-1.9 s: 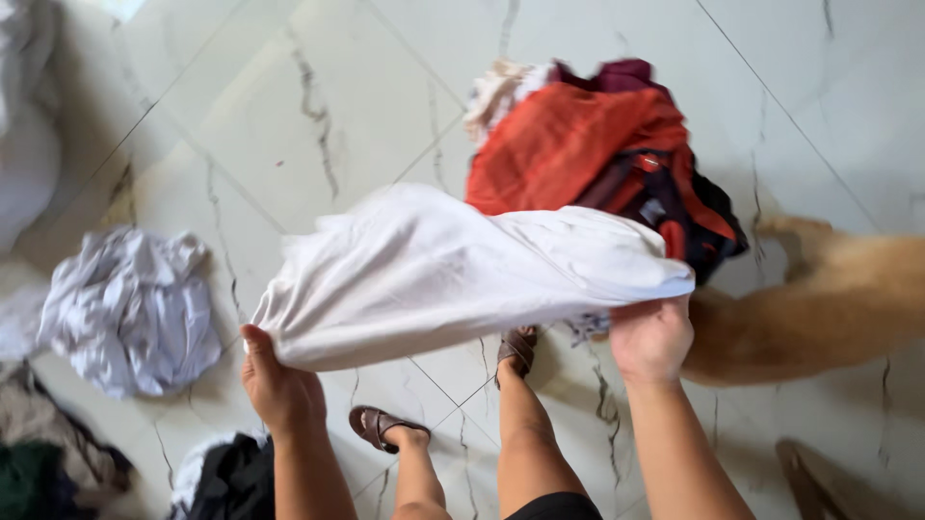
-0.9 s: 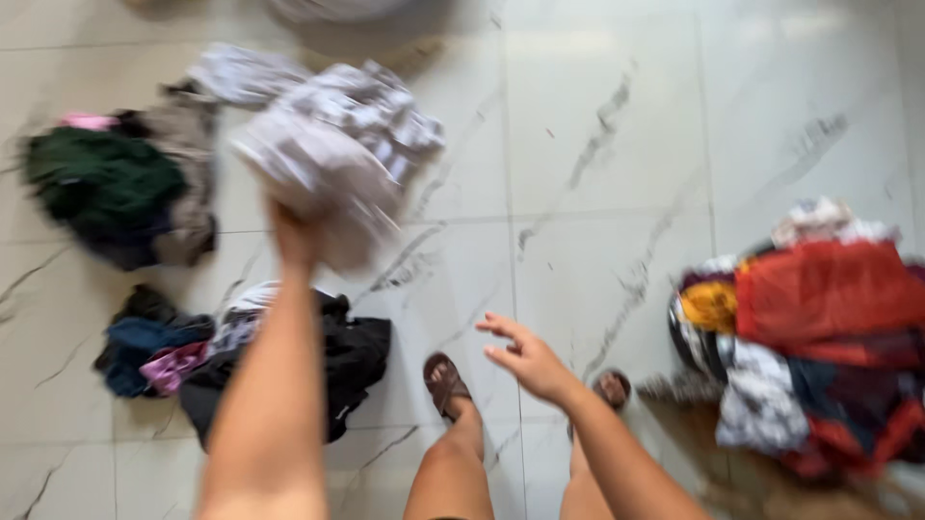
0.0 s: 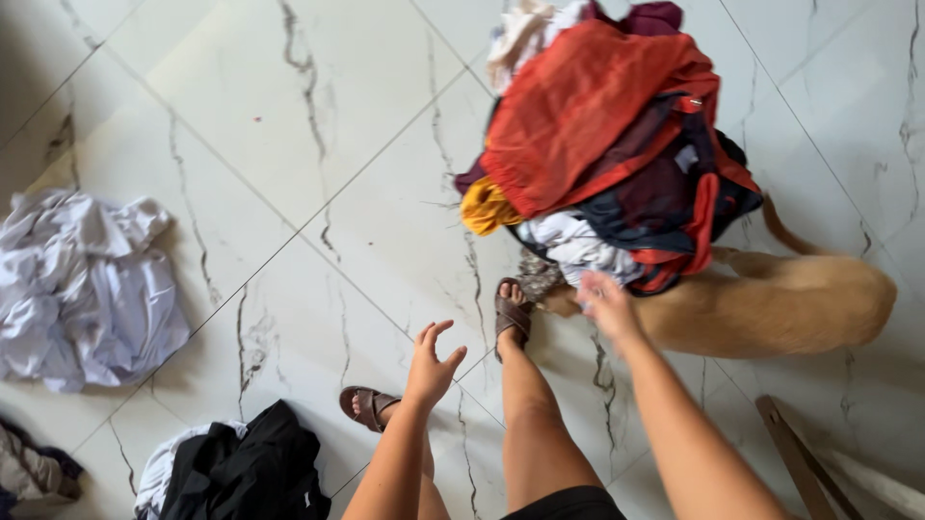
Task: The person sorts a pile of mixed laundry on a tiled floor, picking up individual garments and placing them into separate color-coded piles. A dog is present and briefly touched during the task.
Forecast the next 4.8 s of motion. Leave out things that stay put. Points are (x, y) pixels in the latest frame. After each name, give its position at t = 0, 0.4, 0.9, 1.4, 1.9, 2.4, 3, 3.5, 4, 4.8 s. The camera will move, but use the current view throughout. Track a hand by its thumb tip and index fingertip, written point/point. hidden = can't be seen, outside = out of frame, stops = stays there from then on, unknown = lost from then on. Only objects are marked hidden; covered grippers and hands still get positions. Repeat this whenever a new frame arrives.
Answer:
orange jacket with dark lining: (600, 130) (600, 130) (569, 159) (538, 278) (550, 304) (542, 284) (511, 358) (481, 364) (371, 386) (400, 462)
left hand: (464, 349)/(450, 322) (491, 326)/(481, 305) (499, 319)/(493, 298) (465, 304)/(474, 293) (428, 346)/(439, 336) (516, 345)/(518, 321) (450, 376)/(454, 354) (470, 403)/(465, 374) (344, 400)/(327, 383) (391, 487)/(360, 482)
right hand: (582, 291)/(582, 277) (588, 253)/(641, 205) (564, 191)/(555, 182) (528, 345)/(570, 300) (608, 333)/(646, 319) (529, 371)/(538, 340) (581, 326)/(591, 295) (470, 476)/(469, 437) (539, 315)/(527, 279) (417, 436)/(400, 381)

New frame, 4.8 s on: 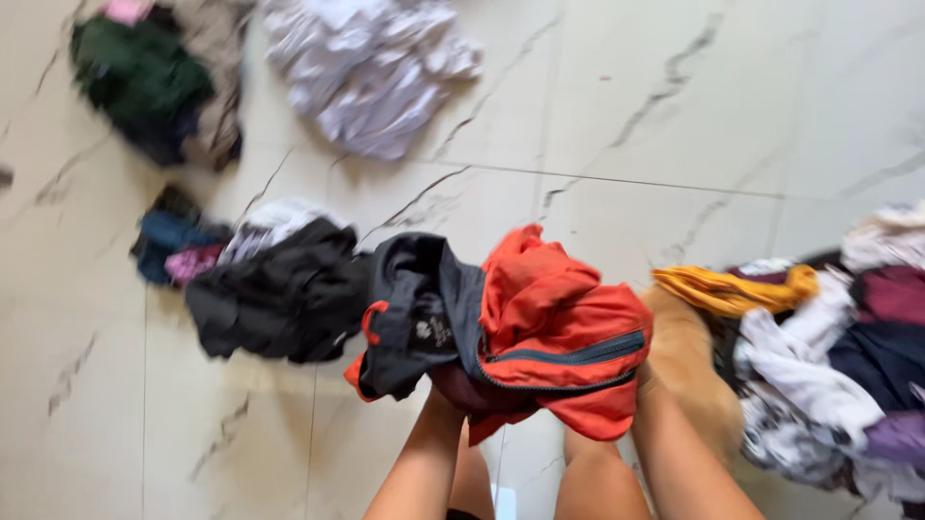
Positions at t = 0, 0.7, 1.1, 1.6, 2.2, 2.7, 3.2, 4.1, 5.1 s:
orange jacket with dark lining: (520, 332) (215, 350) (391, 277) stops
small yellow garment: (734, 290) (734, 290) (734, 290) (734, 290) (734, 290) (663, 196) (655, 192) (741, 213) (638, 269)
white garment with black tag: (802, 368) (802, 368) (802, 368) (802, 368) (802, 368) (802, 368) (802, 368) (809, 309) (700, 326)
navy garment: (882, 361) (882, 361) (882, 361) (882, 361) (882, 361) (878, 339) outside outside outside
left hand: (466, 331)/(441, 303) (234, 432)/(193, 457) (315, 361)/(293, 353) (515, 305)/(518, 285) (663, 351)/(680, 313) (666, 247)/(683, 225) (659, 224)/(669, 219) (747, 278)/(801, 242) (693, 308)/(718, 295)
right hand: (565, 334)/(576, 284) (392, 373)/(379, 357) (442, 347)/(437, 335) (549, 327)/(553, 310) (766, 319)/(820, 271) (789, 368)/(848, 361) (688, 310)/(703, 272) (818, 334)/(830, 325) (815, 379)/(864, 364)

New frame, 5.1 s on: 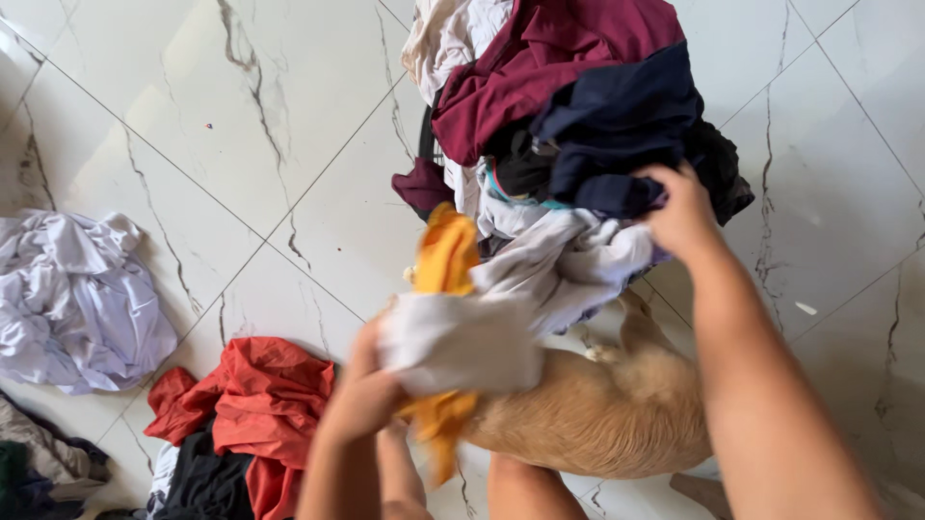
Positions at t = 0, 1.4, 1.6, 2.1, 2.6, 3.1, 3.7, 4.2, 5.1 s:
orange jacket with dark lining: (260, 412) (260, 412) (260, 412) (260, 412) (260, 412) (260, 412) (344, 463) (309, 496) outside
small yellow garment: (445, 282) (402, 433) (418, 425) outside outside stops
white garment with black tag: (470, 339) (361, 290) (333, 332) (213, 510) outside outside stops
navy garment: (619, 133) (484, 253) stops
left hand: (434, 352)/(444, 314) (314, 452)/(304, 430) (331, 487)/(330, 463) outside outside (382, 486)/(371, 478) (391, 457)/(355, 461) outside/(307, 516) outside
right hand: (621, 223)/(630, 178) (422, 246)/(387, 238) (367, 287)/(334, 286) (209, 466)/(201, 466) (161, 494)/(156, 502) (319, 409)/(314, 379) (379, 446)/(382, 446) (305, 516)/(269, 476) outside

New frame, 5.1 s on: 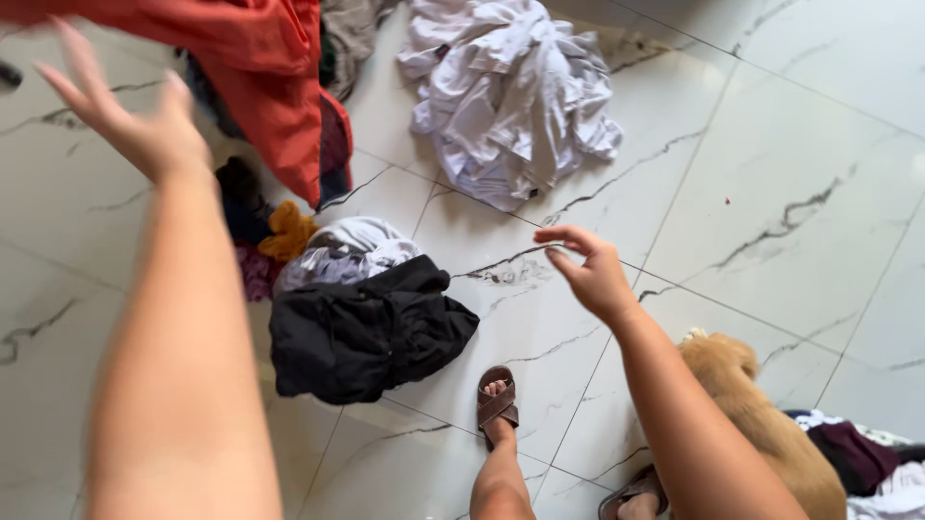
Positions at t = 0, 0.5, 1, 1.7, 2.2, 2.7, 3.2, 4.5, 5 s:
orange jacket with dark lining: (253, 65) outside stops
gray garment: hidden hidden hidden hidden outside outside outside (851, 497) outside
left hand: (184, 100)/(85, 56) (547, 284)/(513, 255) (758, 386)/(762, 359) (808, 404)/(818, 384) outside outside outside outside outside
right hand: (547, 256)/(537, 239) (601, 310)/(594, 296) (783, 402)/(781, 388) outside outside outside outside (847, 518)/(875, 519) outside

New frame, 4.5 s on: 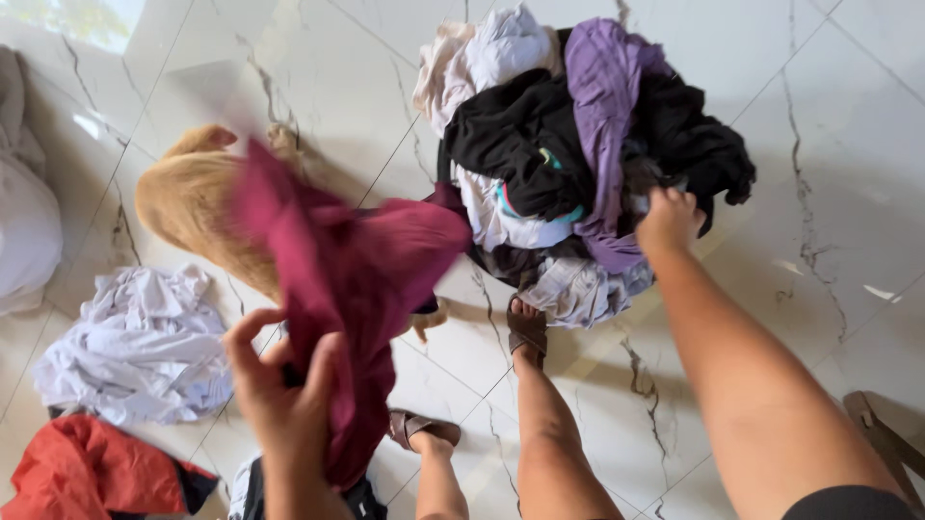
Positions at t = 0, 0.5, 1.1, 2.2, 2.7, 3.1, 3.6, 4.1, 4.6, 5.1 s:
navy garment: (422, 303) (410, 344) (389, 346) (379, 336) (374, 234) (411, 258) (450, 283) (337, 377) (326, 460) outside
maroon garment: (347, 282) (351, 309) (342, 308) (345, 284) (447, 181) (400, 242) (413, 214) (331, 290) (265, 420) outside
gray garment: (643, 188) (634, 144) (579, 163) (576, 141) (602, 162) (675, 190) (747, 217) (528, 286) (350, 341) outside
turquoise garment with pink trim: (528, 205) (528, 205) (501, 206) (529, 207) (594, 249) (677, 202) (765, 151) (469, 205) (289, 326) outside
black garment: (517, 142) (517, 142) (517, 142) (517, 142) (537, 188) (473, 163) (523, 177) stops
left hand: (333, 351)/(280, 325) (289, 336)/(258, 336) (292, 343)/(276, 345) (332, 315)/(316, 296) (460, 220)/(456, 213) (355, 220)/(349, 216) (417, 244)/(357, 203) (231, 362)/(247, 336) (222, 513)/(220, 492) outside
right hand: (646, 216)/(649, 192) (607, 182)/(611, 176) (493, 222)/(503, 209) (630, 243)/(594, 246) (660, 265)/(658, 267) unknown

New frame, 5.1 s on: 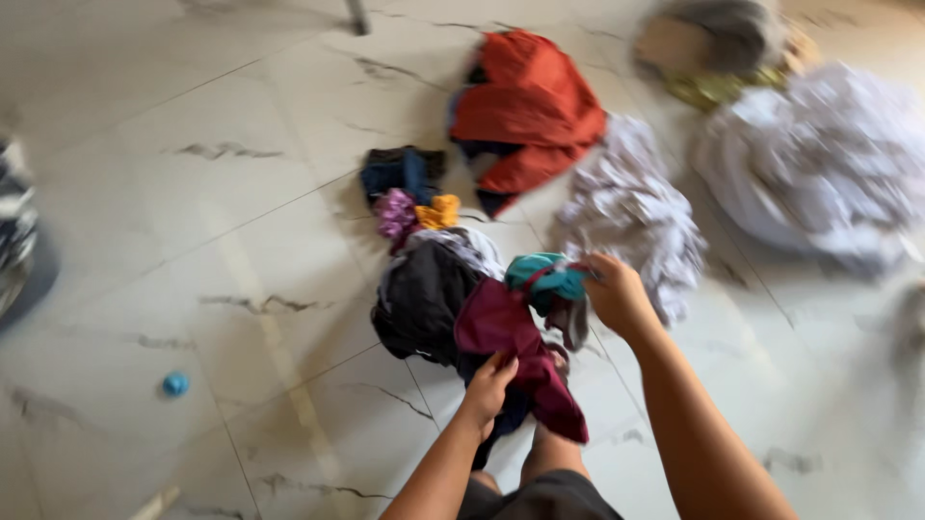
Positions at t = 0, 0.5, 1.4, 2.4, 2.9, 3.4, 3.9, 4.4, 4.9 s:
navy garment: (499, 404) (496, 357) (468, 290) (470, 254) stops
maroon garment: (513, 347) (487, 317) (545, 204) (456, 288) (536, 314) stops
gray garment: (572, 318) (442, 146) (441, 189) (441, 189) (441, 189) (441, 189) hidden hidden hidden
turquoise garment with pink trim: (542, 277) (423, 178) (385, 242) (385, 242) (385, 242) hidden hidden hidden hidden
left hand: (513, 359)/(519, 350) (477, 300)/(482, 299) (459, 275)/(452, 253) (406, 327)/(393, 319) (489, 294)/(492, 288) (628, 437)/(633, 431) outside (690, 479)/(689, 478) (771, 508)/(762, 511)
right hand: (589, 282)/(579, 266) (430, 123)/(415, 101) (565, 180)/(560, 167) (460, 326)/(436, 300) (514, 352)/(512, 343) (618, 508)/(621, 497) outside outside outside

